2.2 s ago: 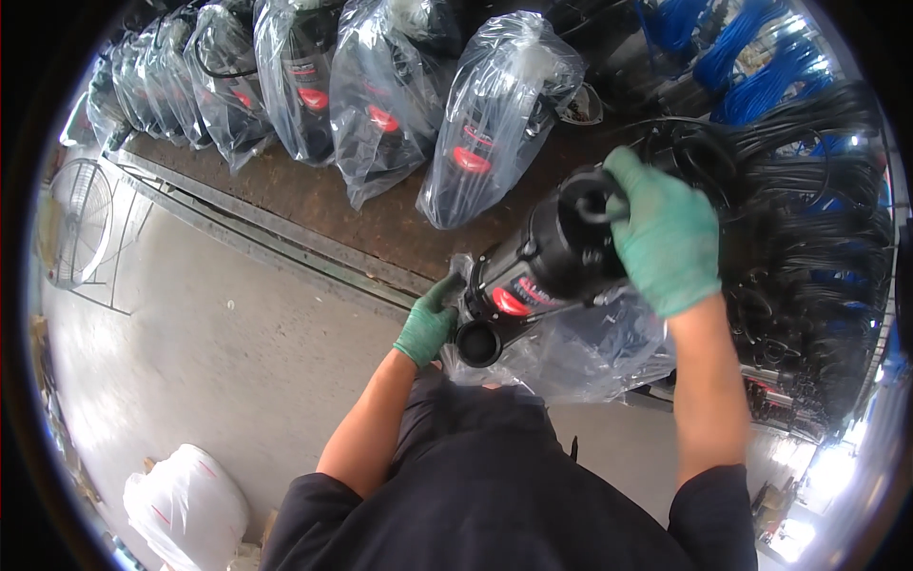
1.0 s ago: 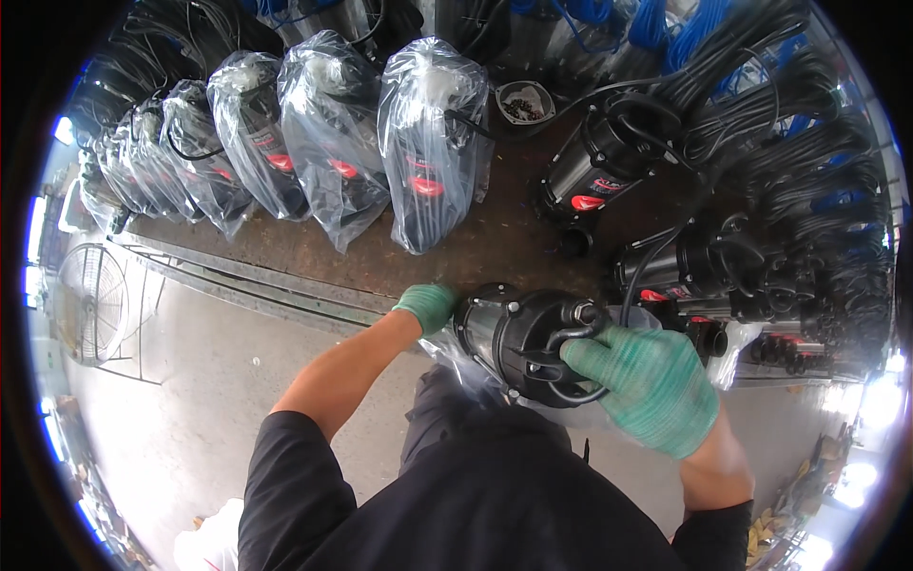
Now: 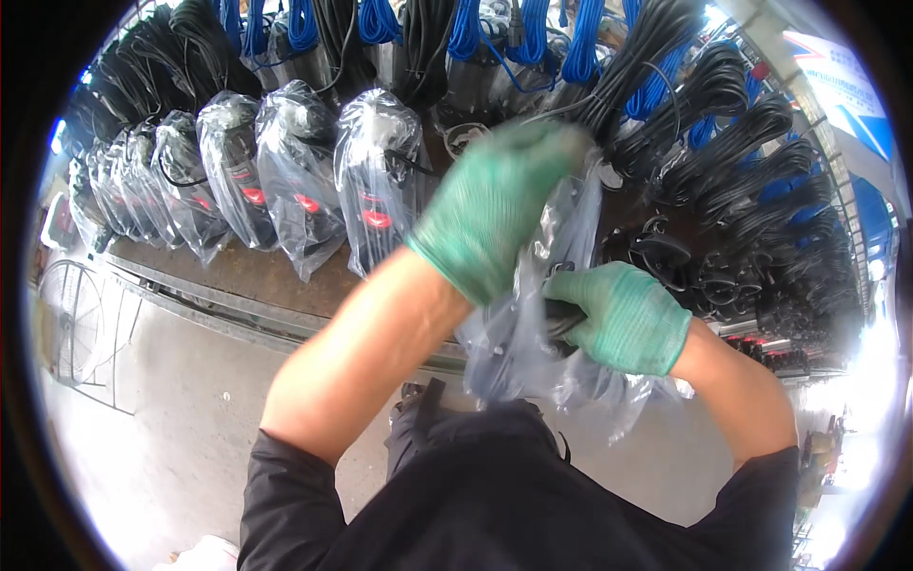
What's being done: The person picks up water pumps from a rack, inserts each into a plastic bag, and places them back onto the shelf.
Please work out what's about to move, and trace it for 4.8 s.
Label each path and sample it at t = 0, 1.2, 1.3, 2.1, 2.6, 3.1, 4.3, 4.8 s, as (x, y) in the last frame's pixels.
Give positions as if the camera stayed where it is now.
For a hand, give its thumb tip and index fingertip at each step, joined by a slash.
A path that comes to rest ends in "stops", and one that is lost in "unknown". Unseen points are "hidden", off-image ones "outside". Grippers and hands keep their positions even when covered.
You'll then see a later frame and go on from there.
black water pump with red label: (542, 325) (523, 259) (523, 259) (512, 313) (496, 295) (492, 295) (478, 245) (474, 251)
clear plastic bag: (535, 293) (475, 228) (467, 226) (524, 290) (497, 308) (489, 310) (479, 255) (474, 260)
clear plastic bag: (621, 397) (621, 397) (621, 397) (621, 397) (621, 397) (621, 397) (504, 370) (578, 367)
left hand: (606, 210)/(601, 188) (392, 90)/(410, 106) (392, 93)/(411, 109) (522, 314)/(531, 220) (506, 269)/(530, 221) (495, 242)/(521, 221) (471, 156)/(487, 149) (468, 163)/(488, 151)
right hand: (554, 324)/(545, 301) (617, 217)/(603, 189) (583, 268)/(558, 240) (499, 320)/(509, 309) (522, 265)/(523, 249) (507, 276)/(517, 272) (496, 306)/(498, 303) (572, 280)/(561, 292)

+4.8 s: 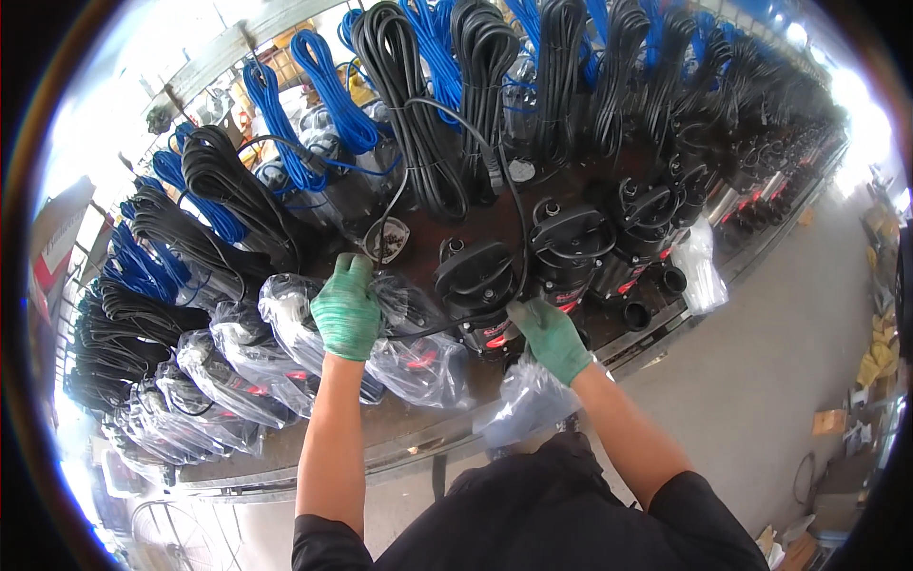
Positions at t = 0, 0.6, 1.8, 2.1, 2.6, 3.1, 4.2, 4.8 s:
black water pump with red label: (414, 347) (410, 346) (381, 291) (390, 286) stops
clear plastic bag: (417, 354) (419, 350) (386, 293) (389, 286) stops
clear plastic bag: (528, 400) (550, 346) (522, 407) (586, 403) (651, 382) (662, 366) (574, 392) (553, 428)
left hand: (363, 285)/(369, 266) (369, 284)/(373, 255) (354, 225)/(352, 206) (478, 344)/(462, 299) (557, 370)/(518, 343) (574, 363)/(582, 372) (523, 423)/(511, 413) (496, 418)/(496, 424)
right hand: (512, 310)/(516, 322) (450, 214)/(459, 200) (433, 360)/(431, 344) (570, 294)/(531, 294) (601, 299)/(563, 296) (604, 340)/(587, 322) (600, 351)/(595, 348) (506, 298)/(485, 275)

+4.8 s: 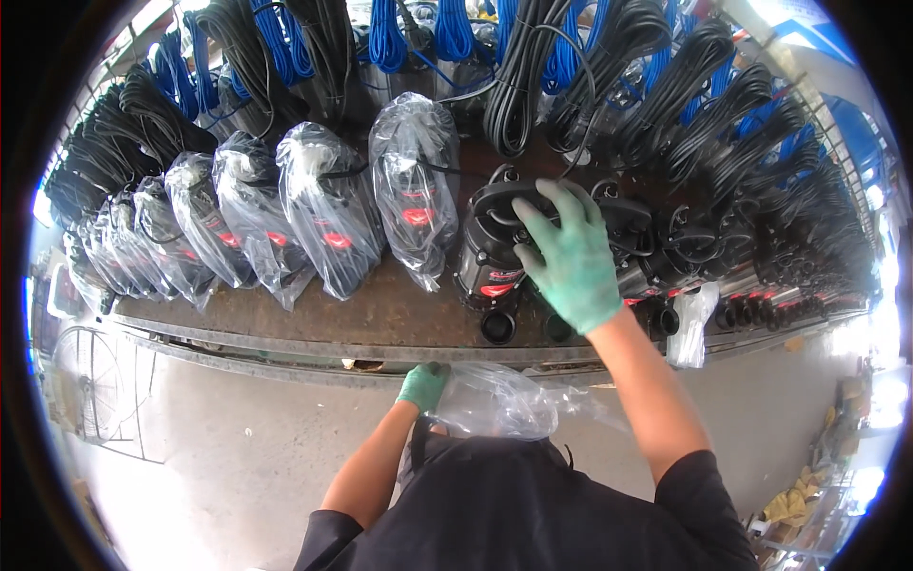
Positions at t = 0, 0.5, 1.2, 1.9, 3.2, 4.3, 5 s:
black water pump with red label: (499, 246) (490, 250) (475, 309) (492, 295) (436, 295) (461, 321) (439, 308)
clear plastic bag: (499, 401) (500, 410) (515, 420) (454, 389) (472, 396) (459, 388) (476, 386)
left hand: (450, 367)/(446, 373) (435, 375)/(437, 375) (454, 387)/(449, 384) (430, 322)/(430, 320) (504, 387)/(498, 382) (472, 367)/(458, 360) (457, 326)/(456, 315)
right hand: (533, 249)/(528, 216) (508, 194)/(499, 173) (455, 215)/(483, 219) (435, 207)/(473, 210) (391, 203)/(406, 195) (458, 283)/(477, 269) (476, 349)/(496, 319)

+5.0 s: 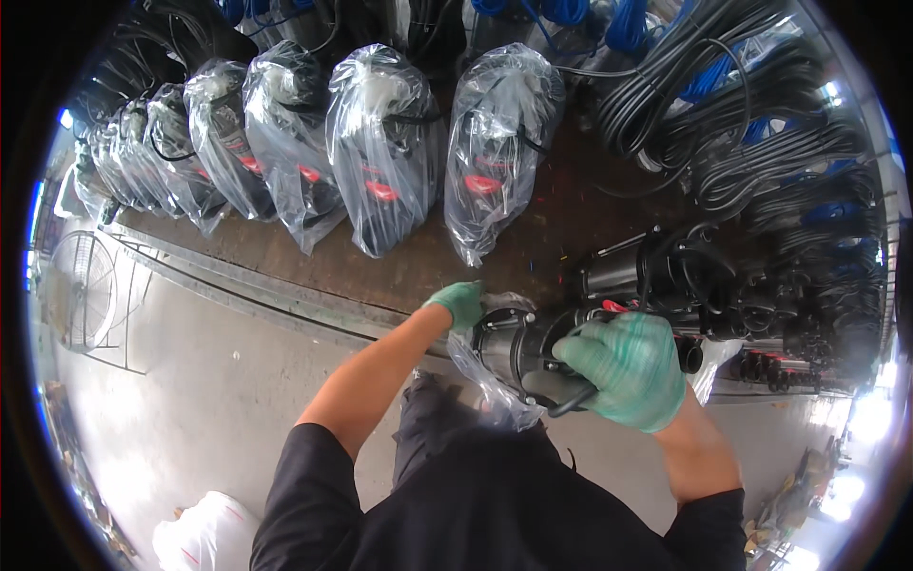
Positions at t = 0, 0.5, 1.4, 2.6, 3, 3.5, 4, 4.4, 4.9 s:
black water pump with red label: (531, 350) (649, 382) (731, 408) (731, 408) (731, 408) (703, 400) (690, 397) (689, 400) (681, 397)
clear plastic bag: (492, 374) (663, 338) (613, 274) (591, 323) (593, 330) (592, 310) (580, 316) (583, 332) (574, 333)
left hand: (487, 307)/(488, 294) (690, 276)/(690, 262) (573, 205)/(549, 121) (582, 238)/(614, 218) (598, 254)/(602, 228) (611, 259)/(616, 228) (582, 241)/(591, 205) (590, 292)/(643, 261) (592, 286)/(644, 267)
right hand: (539, 381)/(573, 356) (602, 380)/(610, 348) (661, 227)/(657, 210) (624, 262)/(627, 221) (639, 257)/(629, 265) (572, 338)/(564, 329) (631, 263)/(633, 254) (606, 277)/(617, 262) (602, 276)/(616, 276)

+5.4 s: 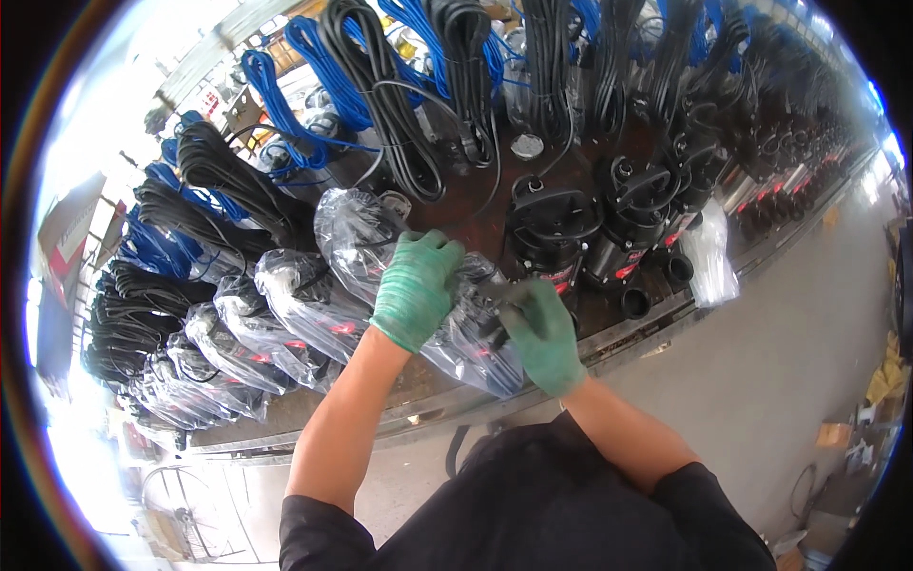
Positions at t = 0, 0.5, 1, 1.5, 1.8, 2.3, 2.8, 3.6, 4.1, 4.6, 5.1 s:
black water pump with red label: (468, 325) (460, 302) (460, 254) (414, 239) (413, 239) (455, 247) (465, 250) (467, 235) stops
clear plastic bag: (468, 331) (455, 311) (453, 262) (410, 245) (409, 245) (451, 251) (464, 250) (468, 233) stops
clear plastic bag: hidden hidden hidden hidden (711, 245) (754, 166) (759, 212) (700, 302) (678, 295) (685, 285) (677, 289)
clear plastic bag: hidden hidden hidden hidden hidden hidden hidden (768, 323) (723, 355) (838, 262) (777, 297)
left hand: (452, 282)/(457, 261) (430, 248)/(444, 231) (401, 196)/(410, 177) (357, 207)/(369, 178) (362, 205)/(368, 179) (404, 196)/(415, 169) (422, 195)/(426, 169) (672, 283)/(667, 286) (649, 289)/(639, 285) (640, 279)/(644, 282) (643, 303)/(637, 291)
right hand: (501, 316)/(510, 304) (477, 366)/(474, 351) (548, 341)/(532, 327) (700, 270)/(695, 255) (721, 234)/(712, 227) (776, 127)/(761, 104) (709, 249)/(696, 229) (718, 304)/(718, 286) (742, 329)/(735, 328) (848, 280)/(849, 262) (689, 332)/(681, 315)

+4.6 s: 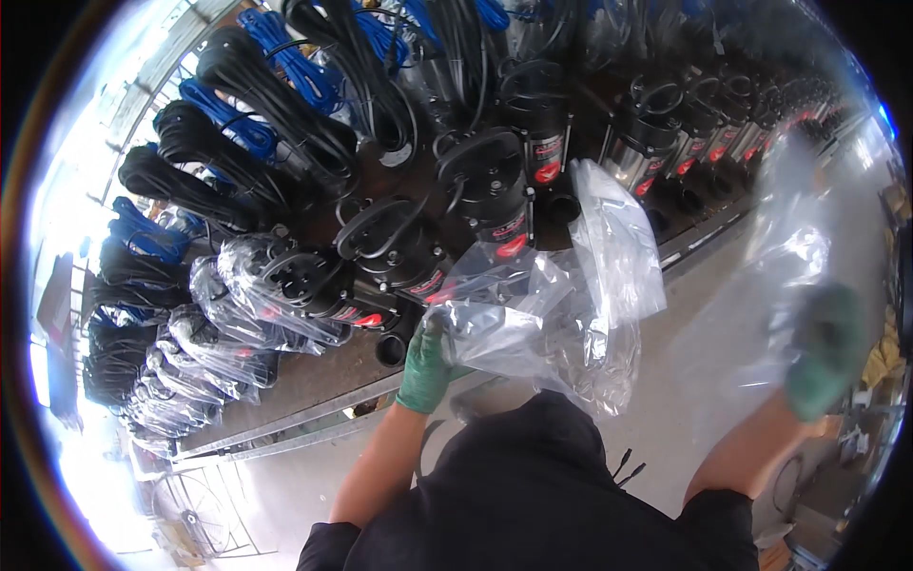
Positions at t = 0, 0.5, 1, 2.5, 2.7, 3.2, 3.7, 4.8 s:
clear plastic bag: (506, 314) (462, 331) (456, 322) (448, 357) (428, 361) (429, 405) (433, 408) (491, 378)
clear plastic bag: (763, 285) (618, 345) (538, 350) (513, 360) (519, 373) (506, 353) (526, 389) (633, 155)
left hand: (425, 318)/(451, 314) (417, 349)/(431, 328) (387, 363)/(394, 352) (391, 383)/(406, 377) (373, 379)/(390, 380) (360, 387)/(373, 394) (386, 429)/(394, 441) (402, 398)/(407, 407)
right hand: (781, 317)/(786, 286) (458, 388)/(457, 364) (422, 415)/(430, 392) (406, 391)/(388, 374) (445, 345)/(441, 334) (463, 419)/(452, 382) (478, 377)/(484, 370) (689, 69)/(674, 57)

